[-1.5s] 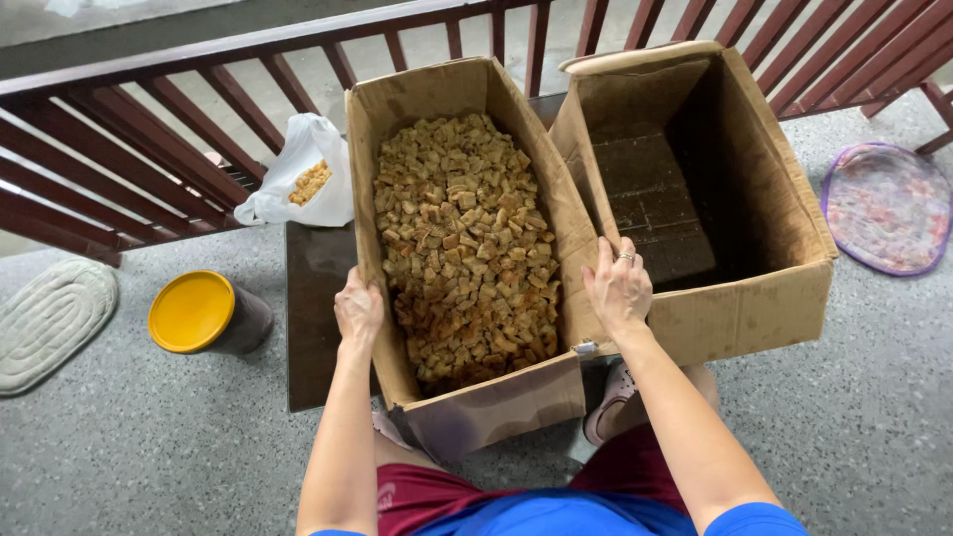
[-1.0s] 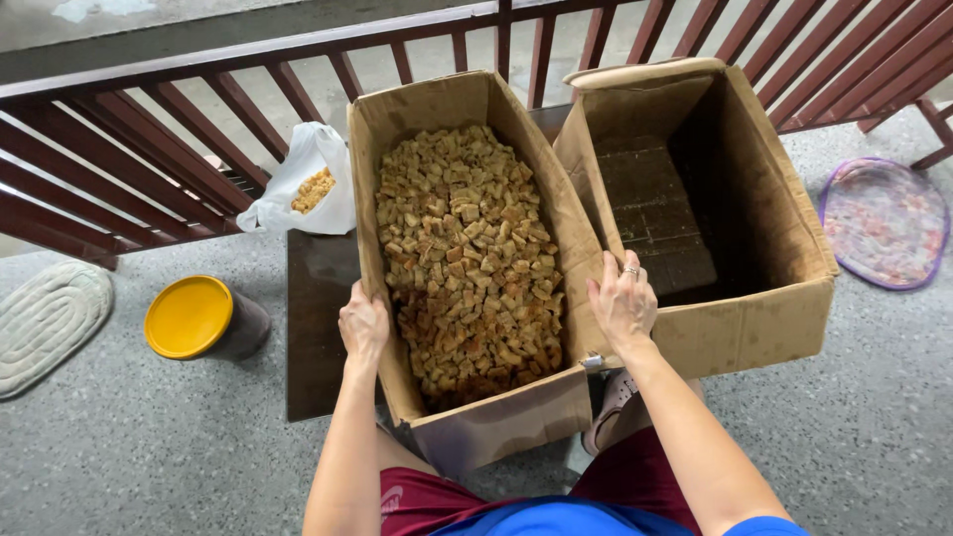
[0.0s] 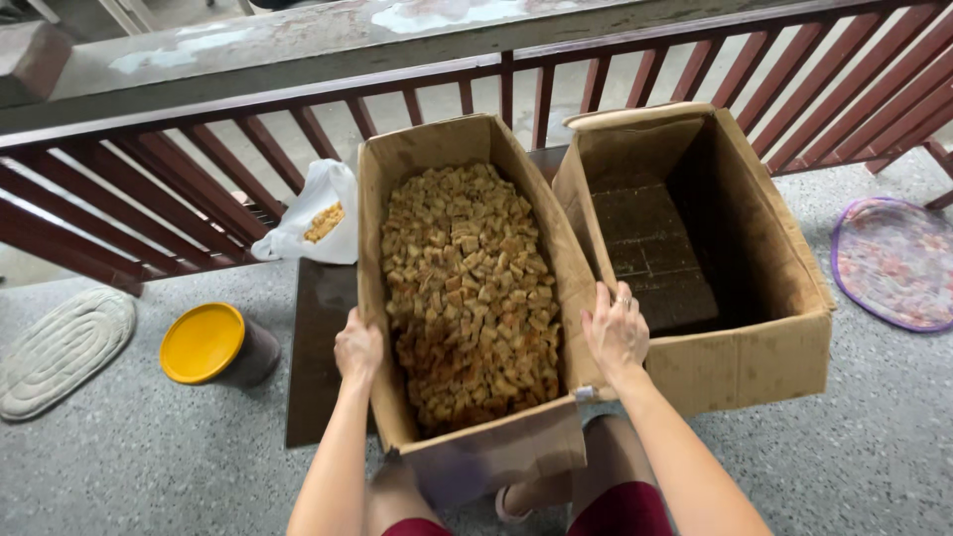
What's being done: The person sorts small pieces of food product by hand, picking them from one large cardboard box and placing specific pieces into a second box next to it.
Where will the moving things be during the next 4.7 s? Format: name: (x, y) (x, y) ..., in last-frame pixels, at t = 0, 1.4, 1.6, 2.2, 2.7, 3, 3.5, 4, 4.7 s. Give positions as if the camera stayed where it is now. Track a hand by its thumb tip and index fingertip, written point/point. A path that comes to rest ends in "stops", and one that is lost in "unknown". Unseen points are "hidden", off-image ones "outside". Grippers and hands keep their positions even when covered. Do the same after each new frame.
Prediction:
left hand: (372, 321)/(359, 308) (458, 284)/(426, 263) (482, 305)/(466, 277) (489, 246)/(473, 214) (458, 279)/(448, 248) (457, 298)/(454, 263) (452, 283)/(448, 244) (461, 287)/(456, 260) (525, 309)/(523, 289)
right hand: (584, 314)/(603, 283) (486, 279)/(511, 252) (486, 301)/(503, 269) (499, 289)/(502, 238) (514, 270)/(512, 266) (498, 300)/(510, 270) (533, 264)/(517, 268) (555, 253)/(519, 249) (549, 258)/(511, 256)

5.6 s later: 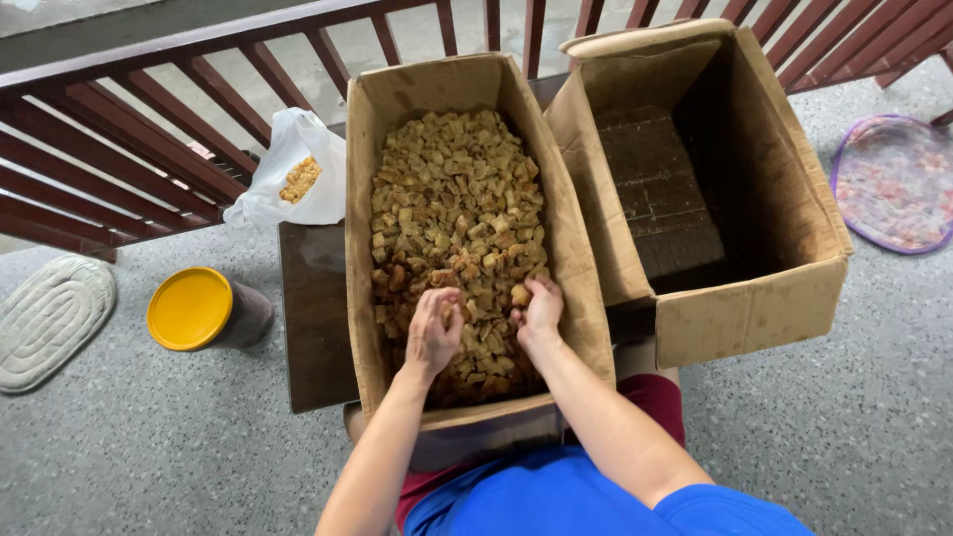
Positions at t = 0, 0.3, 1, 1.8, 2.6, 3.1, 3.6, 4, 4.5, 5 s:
mostly empty dark-bottomed cardboard box: (697, 188) (688, 187) (678, 188) stops
handful of golden food pieces: (521, 296) (537, 274) (583, 210) (492, 241) (513, 256) (534, 246) (632, 237) (627, 226) stops
left hand: (455, 307)/(453, 290) (491, 286)/(489, 268) (481, 261)/(472, 242) (486, 248)/(483, 229) (465, 239)/(474, 231) (439, 233)/(440, 213) (476, 279)/(467, 240) (454, 269)/(449, 244) (467, 250)/(463, 247) (494, 260)/(490, 241)
right hand: (529, 277)/(536, 270) (578, 198)/(582, 196) (577, 185)/(569, 201) (499, 239)/(490, 236) (519, 238)/(501, 230) (539, 210)/(519, 218) (671, 185)/(653, 189) (524, 241)/(518, 228) (517, 251)/(507, 239) (500, 257)/(497, 235)

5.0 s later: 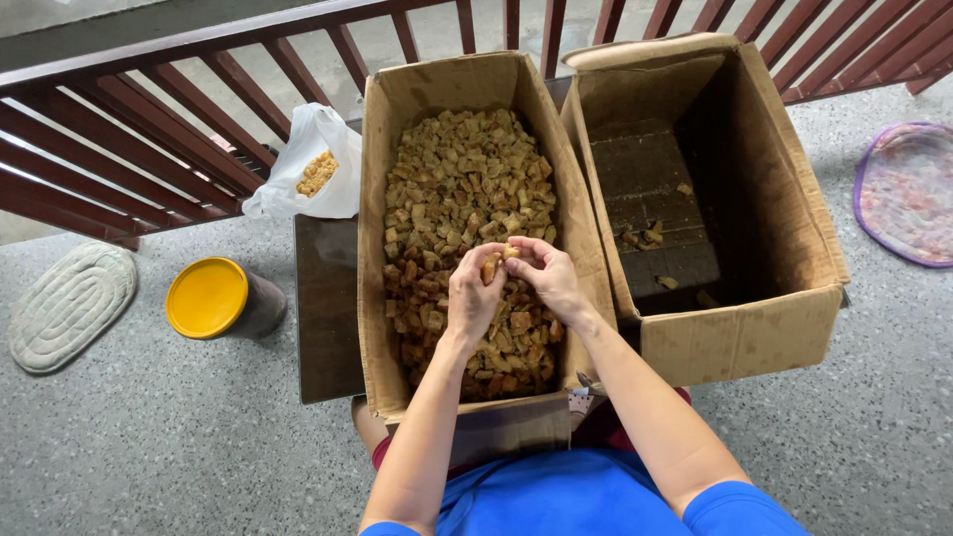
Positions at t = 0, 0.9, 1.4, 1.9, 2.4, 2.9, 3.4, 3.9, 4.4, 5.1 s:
handful of golden food pieces: (500, 261) (511, 269) (510, 270) (503, 257) (518, 259) (513, 268) (520, 276) (520, 275) (526, 273) (566, 247)
left hand: (505, 267)/(502, 247) (488, 244)/(517, 244) (509, 256)/(515, 248) (491, 252)/(499, 243) (500, 258)/(502, 242) (488, 224)/(503, 223) (510, 255)/(524, 246) (489, 250)/(485, 233) (478, 245)/(483, 235) (427, 261)/(429, 246)
right hand: (511, 264)/(510, 241) (543, 230)/(517, 239) (532, 240)/(506, 252) (519, 245)/(508, 242) (540, 240)/(521, 238) (550, 235)/(511, 236) (548, 238)/(512, 245) (528, 244)/(515, 250) (526, 241)/(509, 236) (562, 226)/(557, 219)

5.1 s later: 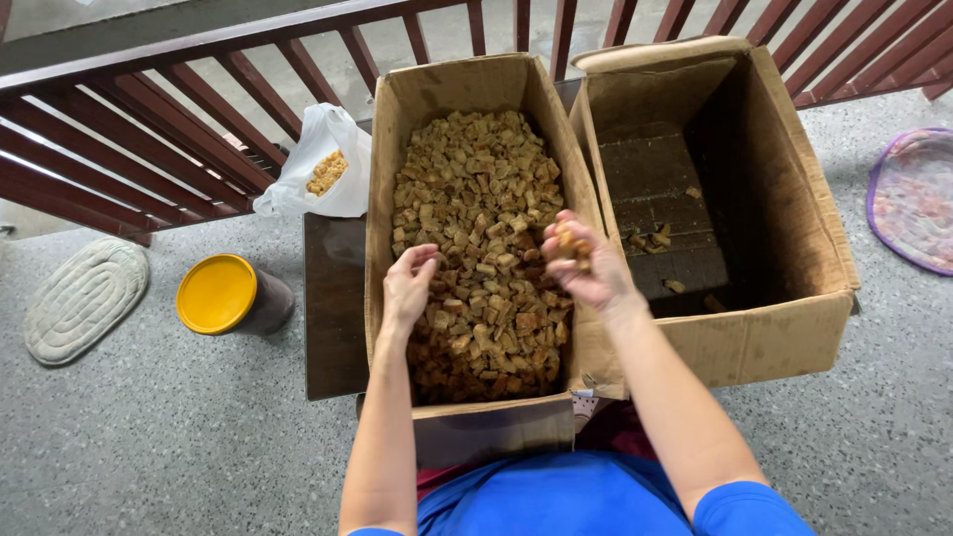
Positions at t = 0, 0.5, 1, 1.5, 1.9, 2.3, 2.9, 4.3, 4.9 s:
handful of golden food pieces: (570, 247) (661, 243) (660, 255) stops
handful of golden food pieces: hidden hidden hidden (478, 253) (502, 274) (513, 272) (508, 272) (541, 275) (512, 275)
left hand: (432, 260)/(434, 246) (480, 313)/(427, 269) (506, 290)/(507, 254) (464, 231)/(478, 226) (506, 240)/(501, 233) (488, 252)/(489, 226) (455, 220)/(471, 216) (435, 267)/(434, 250) (500, 258)/(505, 253)
right hand: (566, 226)/(562, 220) (700, 194)/(716, 188) (542, 248)/(541, 240) (544, 233)/(514, 240) (526, 237)/(494, 244) (543, 244)/(500, 244) (539, 243)/(502, 241) (546, 245)/(534, 255) (533, 240)/(500, 252)

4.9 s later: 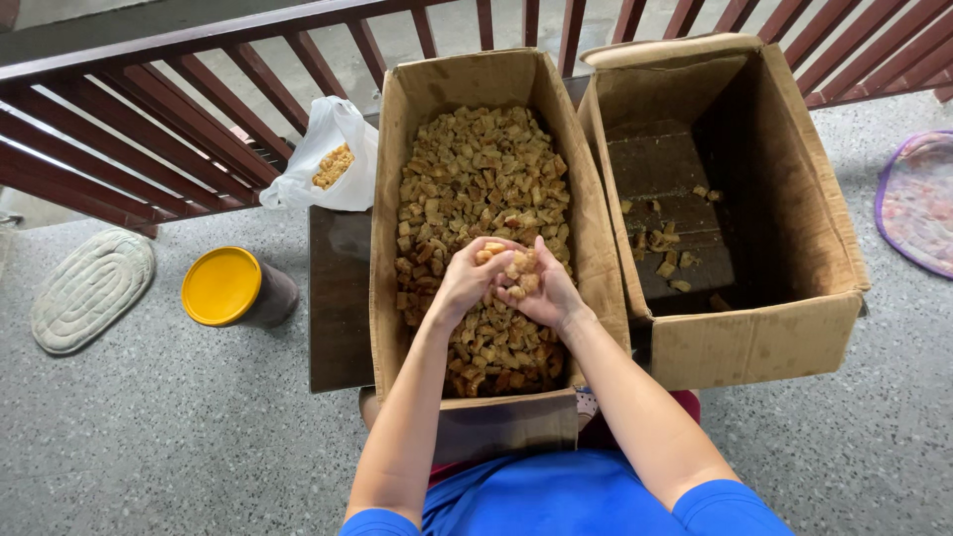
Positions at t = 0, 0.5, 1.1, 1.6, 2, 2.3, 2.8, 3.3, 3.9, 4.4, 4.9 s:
handful of golden food pieces: (518, 272) (523, 269) (526, 272) (526, 269) (544, 268) (696, 227) (686, 245) (676, 260) stops
handful of golden food pieces: hidden hidden hidden hidden hidden hidden hidden hidden (510, 286) (527, 261) (517, 262)
left hand: (507, 255)/(512, 250) (512, 245)/(527, 237) (510, 238)/(517, 230) (483, 226)/(501, 221) (457, 235)/(457, 221) (437, 252)/(424, 239) (556, 253)/(536, 202) (537, 299)/(527, 250) (488, 252)/(490, 243) (528, 231)/(527, 221) (487, 234)/(495, 227)
right hand: (541, 237)/(507, 249) (557, 239)/(515, 237) (547, 241)/(513, 231) (551, 244)/(514, 235) (561, 235)/(541, 233) (726, 194)/(699, 196) (625, 208)/(627, 194) (546, 238)/(553, 228) (545, 243)/(530, 244) (553, 233)/(514, 235) (553, 233)/(511, 236)

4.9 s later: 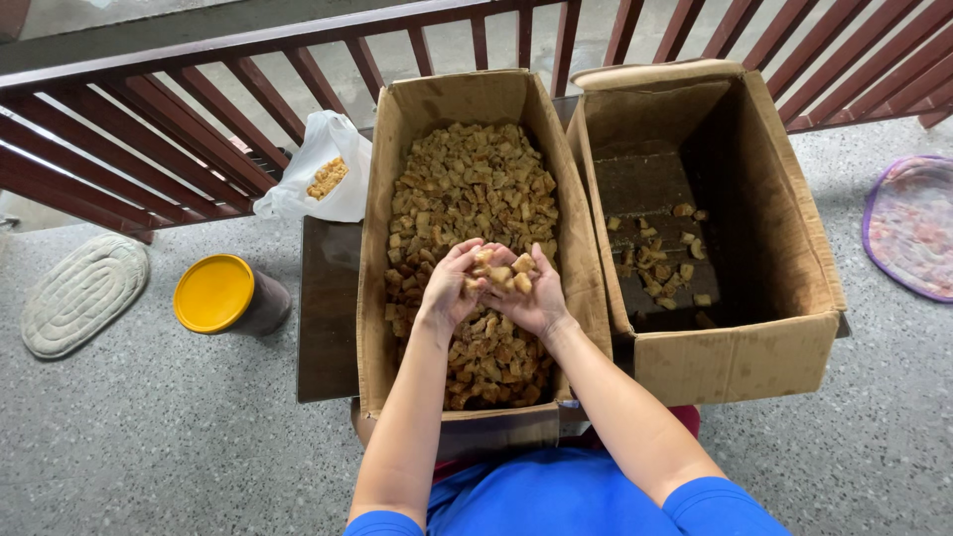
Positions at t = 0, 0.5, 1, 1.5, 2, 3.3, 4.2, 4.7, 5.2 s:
handful of golden food pieces: (503, 272) (507, 276) (515, 269) (500, 275) (506, 271) (510, 275) (535, 260) (537, 266) (513, 271)
left hand: (474, 244)/(482, 238) (489, 249)/(503, 248) (502, 257)/(511, 263) (488, 252)/(488, 261) (480, 249)/(494, 258) (494, 241)/(492, 220) (507, 344)/(484, 280) (521, 257)/(514, 243) (493, 246)/(498, 238)
right hand: (539, 245)/(498, 247) (536, 251)/(496, 248) (547, 243)/(507, 240) (513, 253)/(496, 261) (513, 250)/(500, 250) (535, 242)/(488, 243) (571, 226)/(522, 224) (549, 227)/(517, 225) (521, 248)/(505, 248)

